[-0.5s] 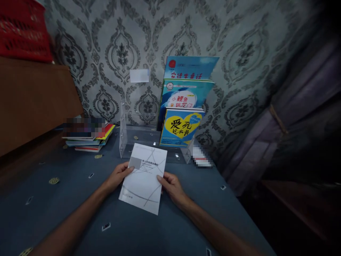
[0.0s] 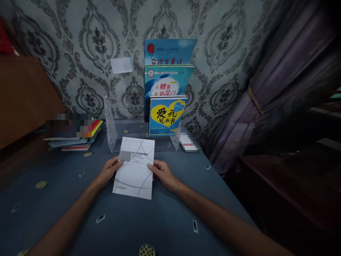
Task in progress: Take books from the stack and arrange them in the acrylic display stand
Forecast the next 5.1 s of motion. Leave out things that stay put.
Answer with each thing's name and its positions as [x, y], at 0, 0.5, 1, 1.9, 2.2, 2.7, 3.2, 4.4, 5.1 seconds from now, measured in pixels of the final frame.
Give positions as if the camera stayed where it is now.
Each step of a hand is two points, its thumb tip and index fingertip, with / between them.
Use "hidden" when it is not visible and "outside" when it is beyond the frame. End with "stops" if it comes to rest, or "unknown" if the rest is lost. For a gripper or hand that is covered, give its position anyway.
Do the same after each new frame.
white booklet with gray line pattern: [135, 167] [144, 157] [154, 144] [168, 112] [167, 115] [166, 123] [166, 129] stops
left hand: [125, 161]/[129, 160] [133, 155]/[136, 155] [142, 143]/[140, 150] [150, 122]/[149, 127] [151, 123]/[148, 130] [151, 129]/[149, 135] [152, 133]/[150, 139] [149, 134]/[148, 136] [149, 132]/[147, 134]
right hand: [147, 165]/[144, 169] [156, 155]/[152, 158] [167, 144]/[166, 148] [183, 114]/[178, 117] [181, 117]/[177, 120] [177, 124]/[175, 127] [178, 129]/[178, 133] [178, 131]/[181, 135] [178, 131]/[178, 135]

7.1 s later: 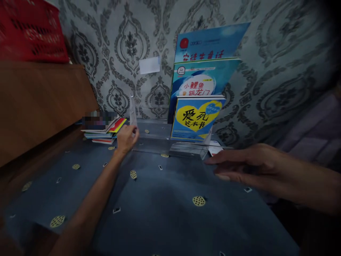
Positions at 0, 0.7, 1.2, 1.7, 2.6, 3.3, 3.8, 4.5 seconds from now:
blue Earth book with black back cover: [98, 122] [98, 126] [97, 130] [103, 150] [128, 182] [128, 186] [128, 184] [131, 185]
left hand: [136, 130]/[137, 131] [110, 132]/[103, 124] [101, 139]/[105, 133] [111, 152]/[112, 150] [136, 174]/[138, 173] [125, 161]/[132, 158] [109, 157]/[116, 152] [125, 165]/[128, 160]
right hand: [216, 174]/[204, 166] [167, 203]/[163, 195] [167, 201]/[161, 193] [166, 201]/[160, 192] [158, 190]/[154, 186] [143, 200]/[141, 193] [108, 183]/[106, 179] [136, 169]/[130, 165]

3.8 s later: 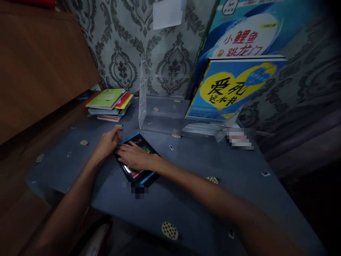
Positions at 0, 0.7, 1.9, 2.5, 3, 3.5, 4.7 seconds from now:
blue Earth book with black back cover: [138, 162] [141, 163] [142, 164] [142, 162] [157, 153] [148, 166] [149, 166]
left hand: [117, 135]/[124, 130] [134, 143]/[136, 138] [139, 200]/[151, 172] [130, 178]/[139, 161] [147, 142]/[136, 150] [151, 139]/[145, 146] [163, 162]/[171, 162]
right hand: [118, 160]/[115, 156] [146, 148]/[139, 144] [168, 176]/[161, 173] [163, 184]/[159, 169] [169, 166]/[166, 167] [169, 163]/[171, 164] [155, 197]/[147, 186]

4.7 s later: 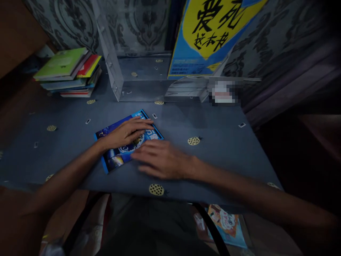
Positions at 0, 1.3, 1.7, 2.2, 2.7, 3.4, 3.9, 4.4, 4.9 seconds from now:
blue Earth book with black back cover: [128, 139] [133, 133] [133, 133] [132, 134] [132, 135] [133, 135] [130, 134] [130, 139] [138, 129]
left hand: [146, 133]/[155, 130] [155, 141]/[157, 135] [155, 142]/[156, 136] [156, 143]/[156, 136] [155, 142]/[156, 138] [154, 141]/[157, 138] [156, 145]/[156, 139] [110, 143]/[110, 129] [132, 135]/[128, 124]
right hand: [139, 167]/[131, 159] [180, 127]/[171, 126] [178, 131]/[169, 128] [173, 135]/[164, 131] [176, 132]/[166, 130] [170, 136]/[162, 136] [165, 144]/[162, 144] [162, 147]/[159, 139] [167, 131]/[166, 122]

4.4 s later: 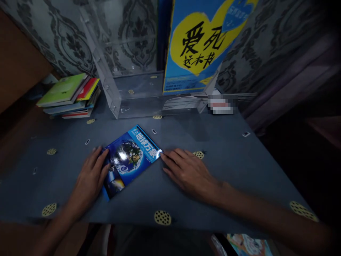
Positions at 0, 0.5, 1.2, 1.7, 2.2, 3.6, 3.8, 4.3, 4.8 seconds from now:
blue Earth book with black back cover: [129, 159] [138, 147] [135, 146] [131, 152] [130, 153] [138, 155] [140, 156] [140, 156] [134, 154]
left hand: [109, 164]/[109, 149] [132, 154]/[128, 142] [129, 186]/[135, 170] [126, 186]/[132, 176] [124, 187]/[131, 177] [129, 150]/[129, 137] [130, 148]/[130, 136] [131, 137]/[133, 128] [128, 137]/[129, 131]
right hand: [163, 166]/[159, 157] [167, 147]/[166, 137] [166, 152]/[163, 138] [139, 191]/[130, 182] [138, 193]/[128, 188] [144, 180]/[143, 155] [143, 193]/[144, 154] [151, 196]/[142, 156] [150, 200]/[143, 155]

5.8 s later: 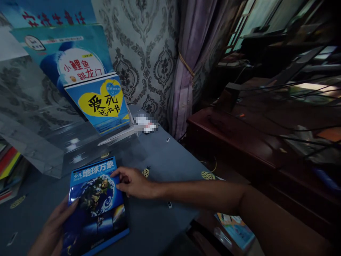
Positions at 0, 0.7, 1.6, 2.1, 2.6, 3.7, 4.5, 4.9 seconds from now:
blue Earth book with black back cover: [97, 203] [129, 169] [121, 140] [115, 128] [107, 113] [114, 124] stops
left hand: [87, 200]/[83, 183] [114, 163]/[113, 155] [105, 136]/[107, 132] [99, 125]/[101, 123] [88, 114]/[89, 123] [95, 124]/[97, 127] [98, 130]/[95, 132] [98, 129]/[96, 132]
right hand: [115, 188]/[109, 179] [138, 153]/[137, 148] [133, 125]/[129, 121] [127, 114]/[124, 110] [124, 106]/[121, 99] [125, 113]/[124, 112] [125, 113]/[125, 116] [126, 112]/[125, 116]

